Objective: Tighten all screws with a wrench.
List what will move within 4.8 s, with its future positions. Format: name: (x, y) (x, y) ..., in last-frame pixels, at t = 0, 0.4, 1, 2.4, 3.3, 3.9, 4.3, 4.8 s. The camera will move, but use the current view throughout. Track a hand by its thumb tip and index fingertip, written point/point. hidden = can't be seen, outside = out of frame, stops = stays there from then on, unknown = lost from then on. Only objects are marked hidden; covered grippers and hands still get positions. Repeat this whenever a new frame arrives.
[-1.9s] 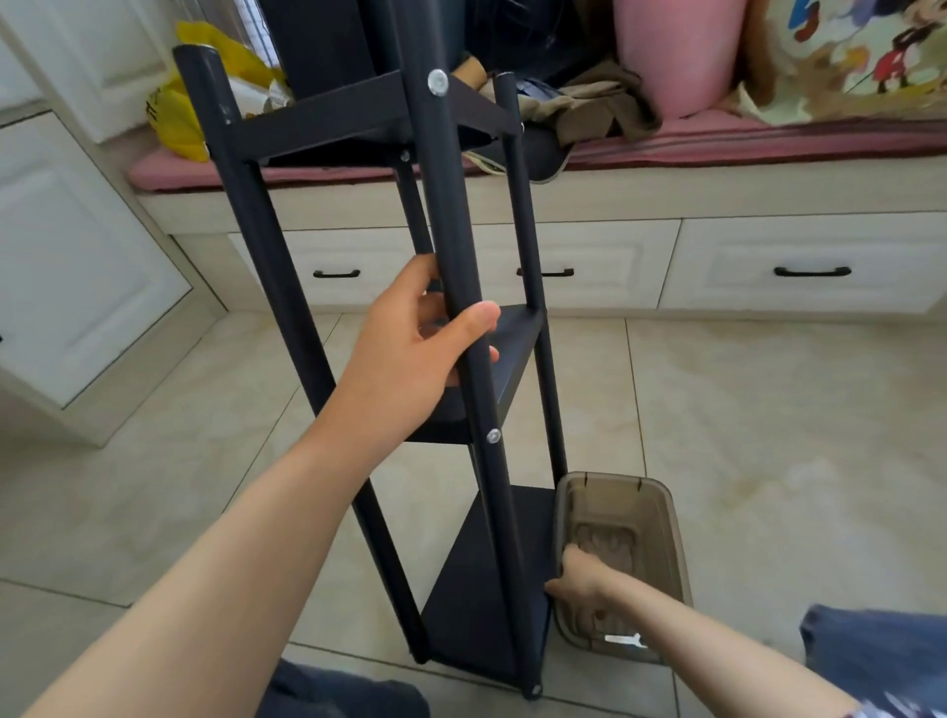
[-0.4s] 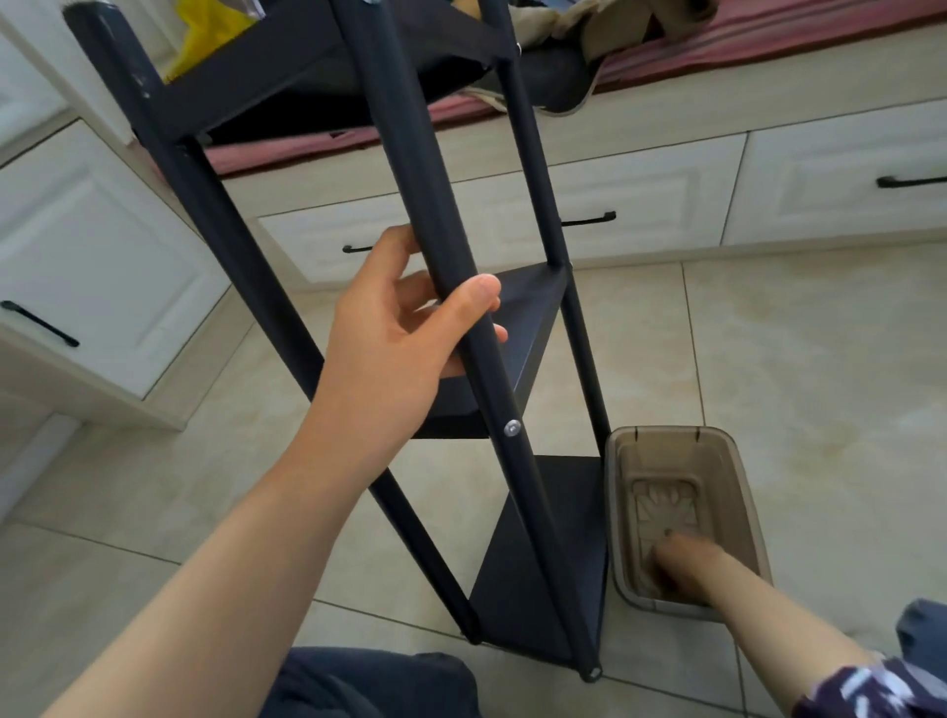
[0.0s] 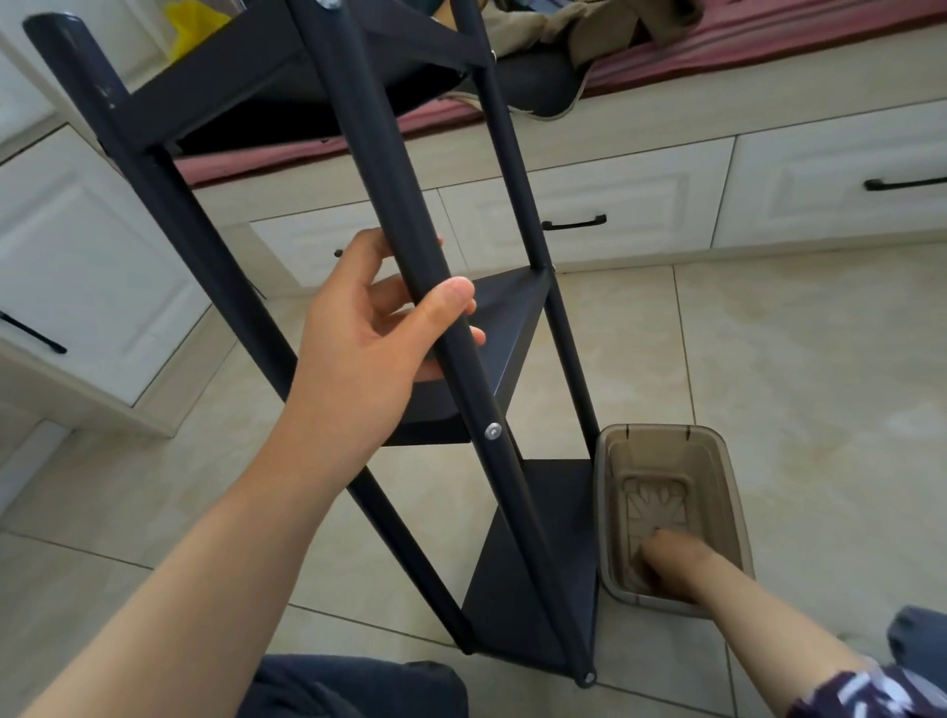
black three-tier shelf rack: (456, 373) (427, 383) (401, 380) (421, 388) (392, 425) (358, 447) (347, 449) (342, 449)
small silver wrench: hidden hidden (543, 402) (369, 133) (296, 133) (184, 158) (173, 177) (176, 160)
left hand: (462, 277)/(443, 242) (452, 280)/(434, 255) (406, 268)/(390, 247) (370, 259)/(380, 280) (298, 265)/(324, 299) (241, 293)/(256, 338) (237, 295)/(251, 340) (238, 299)/(244, 345)
right hand: (656, 564)/(648, 558) (626, 506)/(626, 503) (572, 369)/(545, 387) (393, 171)/(375, 190) (325, 169)/(329, 195) (243, 180)/(246, 223) (231, 194)/(228, 238) (225, 182)/(235, 215)

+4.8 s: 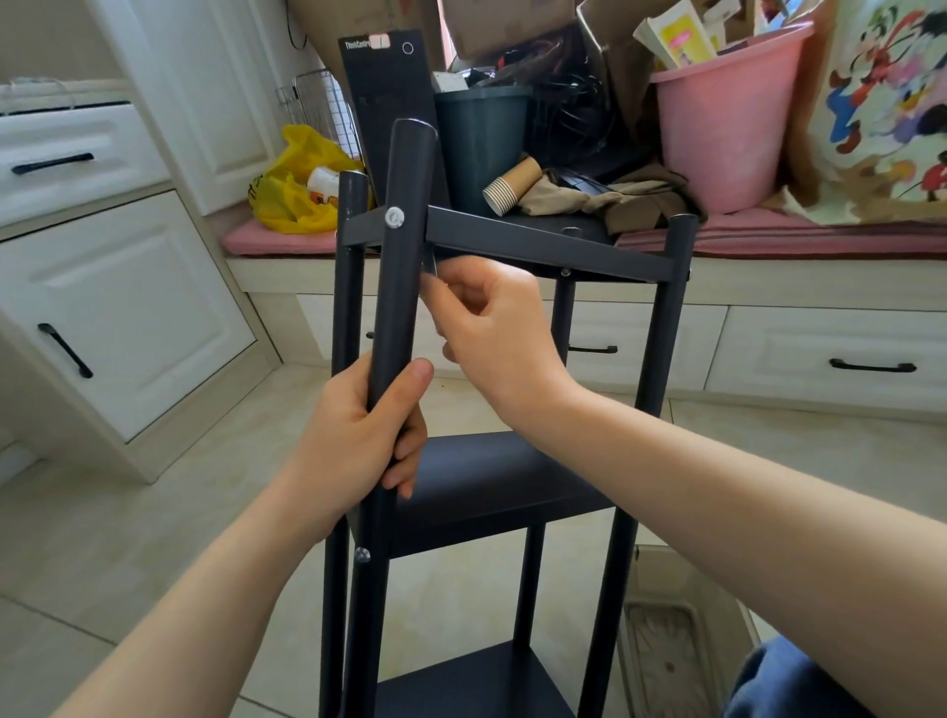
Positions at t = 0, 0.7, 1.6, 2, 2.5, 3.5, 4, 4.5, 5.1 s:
black three-tier shelf rack: (476, 489) (477, 489) (479, 486) (493, 487) (498, 485) (489, 484) (493, 487) (489, 486) (484, 479)
small silver wrench: (432, 264) (424, 270) (431, 254) (453, 273) (455, 262) (450, 268) (446, 262) (441, 254) (486, 326)
left hand: (432, 358)/(410, 393) (424, 359)/(403, 393) (435, 356)/(410, 394) (431, 359)/(406, 397) (432, 359)/(408, 395) (433, 357)/(410, 391) (436, 362)/(414, 397) (434, 358)/(415, 396) (423, 356)/(409, 354)
right hand: (425, 278)/(418, 299) (420, 288)/(395, 306) (419, 269)/(423, 305) (446, 292)/(449, 336) (450, 278)/(443, 312) (437, 286)/(433, 328) (433, 282)/(444, 326) (433, 267)/(428, 309) (481, 341)/(472, 370)

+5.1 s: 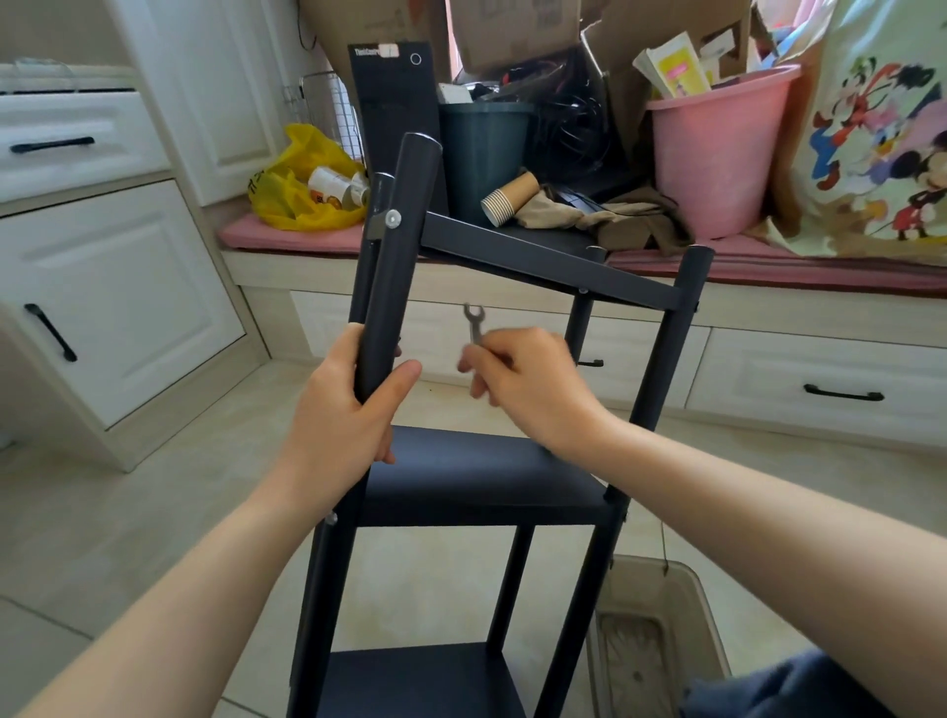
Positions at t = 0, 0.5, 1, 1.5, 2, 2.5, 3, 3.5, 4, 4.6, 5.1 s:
black three-tier shelf rack: (466, 477) (442, 473) (429, 478) (396, 492) (409, 504) (413, 500) (448, 494) (514, 528) (516, 547) (529, 561) (530, 562)
small silver wrench: (476, 332) (623, 373) (590, 363) (499, 358) (448, 368) (427, 348) (447, 326) (458, 307) (522, 322) (494, 299) (494, 295)
left hand: (414, 356)/(401, 353) (367, 354)/(352, 346) (327, 357)/(317, 348) (258, 374)/(246, 383) (270, 402)/(236, 367) (496, 529)/(504, 454) (526, 460)/(500, 478) (522, 427)/(486, 466) (512, 438)/(477, 472) (510, 455)/(463, 498) (509, 459)/(462, 495)
right hand: (470, 345)/(461, 373) (615, 383)/(608, 416) (577, 375)/(578, 408) (489, 381)/(492, 423) (439, 402)/(447, 453) (417, 374)/(426, 426) (436, 347)/(439, 402) (448, 334)/(430, 371) (512, 338)/(505, 378) (488, 313)/(479, 350) (486, 305)/(492, 358)

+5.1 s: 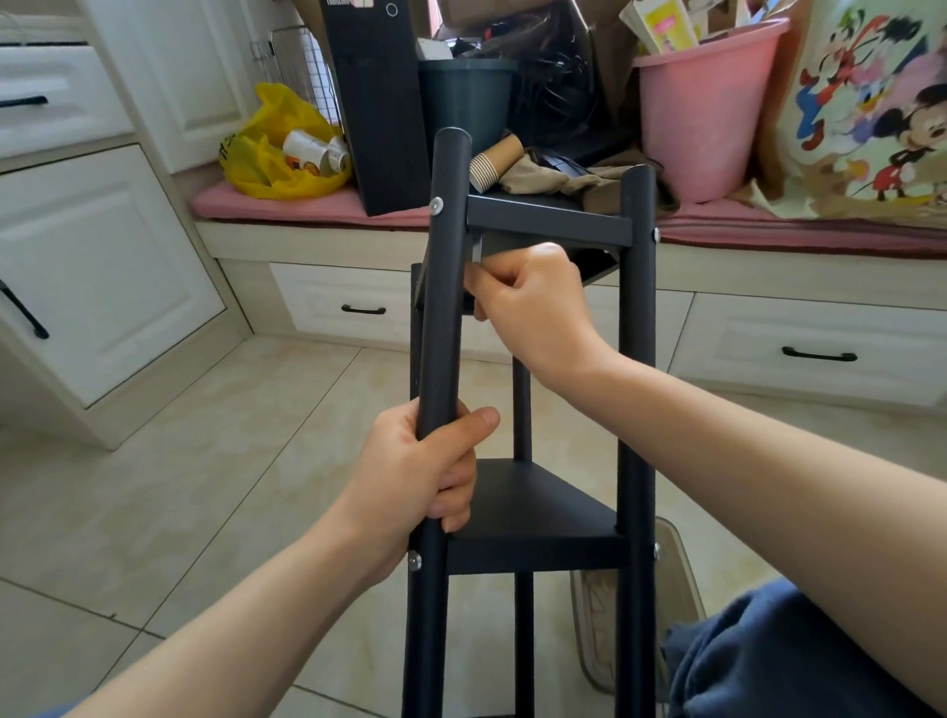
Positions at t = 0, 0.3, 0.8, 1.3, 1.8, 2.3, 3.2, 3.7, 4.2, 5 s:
black three-tier shelf rack: (515, 511) (517, 511) (515, 515) (516, 517) (527, 507) (525, 473) (511, 466) (512, 466) (503, 464) (488, 451)
small silver wrench: (476, 253) (474, 253) (482, 254) (490, 259) (487, 249) (485, 239) (483, 219) (468, 216) (479, 248) (609, 258)
left hand: (493, 415)/(448, 450) (495, 420)/(450, 455) (496, 422)/(454, 455) (495, 420)/(449, 454) (508, 405)/(459, 452) (517, 404)/(493, 432) (494, 394)/(453, 424) (494, 401)/(459, 427) (481, 398)/(450, 421) (456, 394)/(438, 400)
right hand: (469, 264)/(476, 317) (461, 262)/(452, 304) (471, 262)/(477, 315) (488, 273)/(507, 310) (477, 252)/(481, 304) (484, 227)/(483, 262) (475, 230)/(474, 280) (455, 225)/(451, 266) (470, 265)/(464, 306) (583, 276)/(562, 299)

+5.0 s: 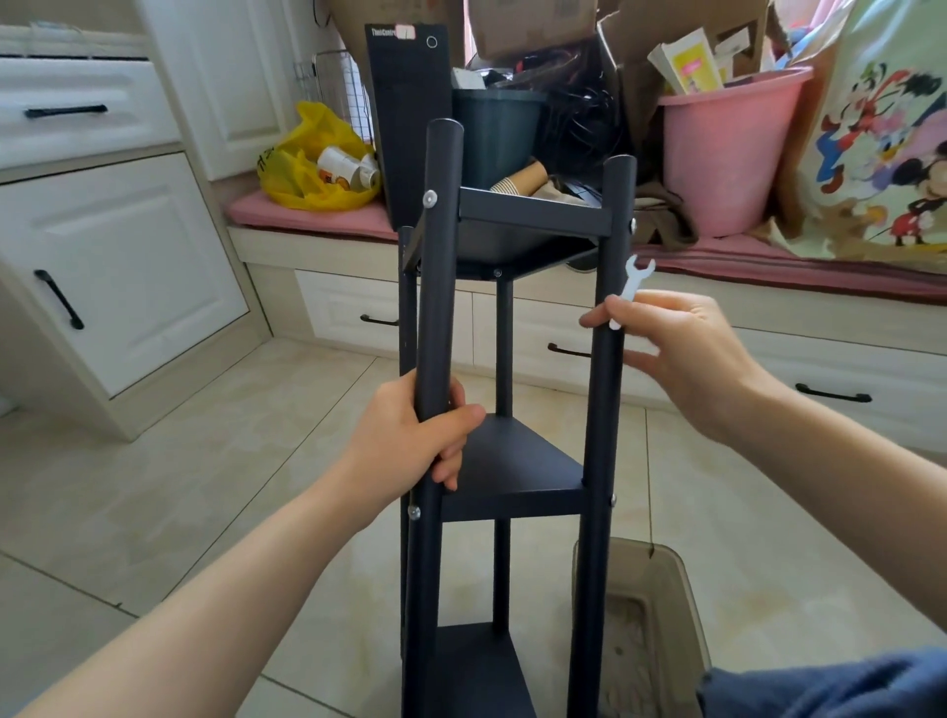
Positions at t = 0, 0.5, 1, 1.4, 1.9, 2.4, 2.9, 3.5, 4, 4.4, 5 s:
black three-tier shelf rack: (503, 465) (506, 455) (505, 448) (500, 454) (489, 452) (496, 459) (518, 483) (550, 489) (551, 481) (541, 483) (524, 481)
small silver wrench: (630, 289) (627, 268) (593, 266) (559, 273) (526, 275) (515, 287) (533, 291) (538, 282) (536, 259) (523, 257) (497, 253)
left hand: (476, 408)/(459, 413) (457, 387)/(441, 394) (435, 373)/(421, 378) (402, 353)/(383, 310) (526, 378)/(527, 391) (503, 364)/(488, 408) (510, 379)/(492, 429) (527, 367)/(493, 413) (522, 363)/(489, 408) (507, 368)/(476, 410) (490, 379)/(441, 423)
right hand: (604, 304)/(583, 325) (597, 287)/(581, 315) (565, 292)/(547, 312) (536, 302)/(515, 323) (507, 304)/(483, 326) (497, 316)/(479, 346) (511, 307)/(497, 339) (520, 299)/(515, 335) (518, 265)/(507, 303) (509, 267)/(510, 308) (479, 260)/(488, 302)

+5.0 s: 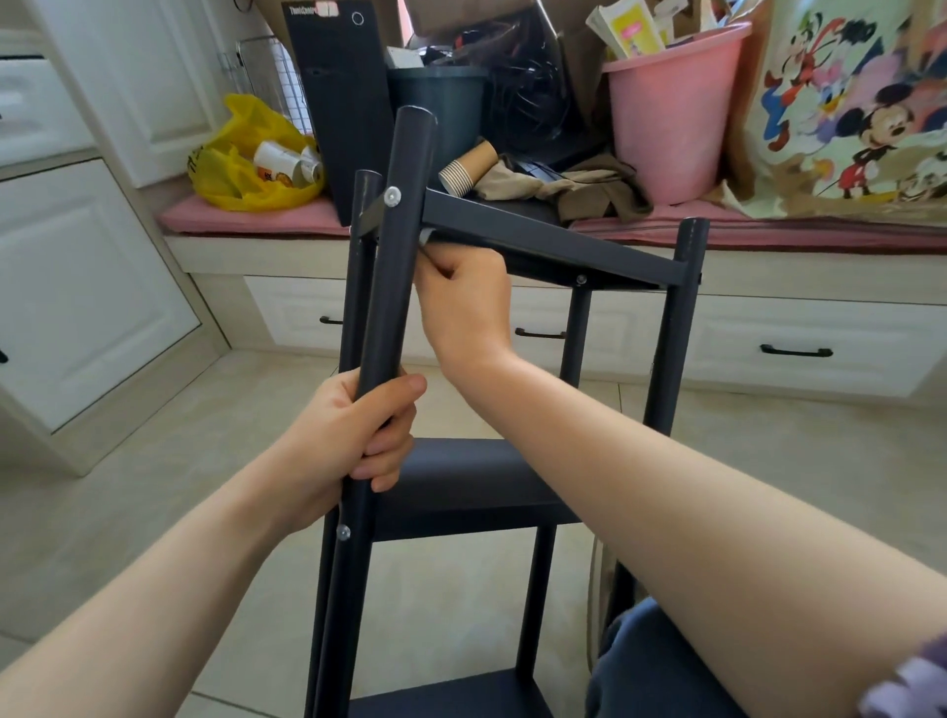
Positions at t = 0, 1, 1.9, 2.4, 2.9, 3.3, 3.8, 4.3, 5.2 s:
black three-tier shelf rack: (476, 486) (470, 488) (471, 491) (472, 493) (470, 494) (462, 494) (460, 496) (450, 492) (462, 487)
small silver wrench: (425, 238) (434, 248) (429, 237) (444, 250) (429, 246) (428, 255) (426, 265) (533, 344) (645, 316)
left hand: (430, 379)/(382, 432) (425, 384)/(365, 433) (430, 390)/(361, 429) (427, 390)/(372, 440) (423, 393)/(374, 444) (419, 396)/(359, 424) (409, 394)/(351, 428) (409, 392)/(360, 426) (412, 389)/(381, 406)
right hand: (408, 248)/(420, 294) (417, 264)/(422, 307) (418, 245)/(410, 284) (432, 274)/(438, 312) (418, 263)/(410, 309) (397, 259)/(397, 301) (417, 276)/(411, 314) (523, 361)/(521, 381) (616, 329)/(606, 343)

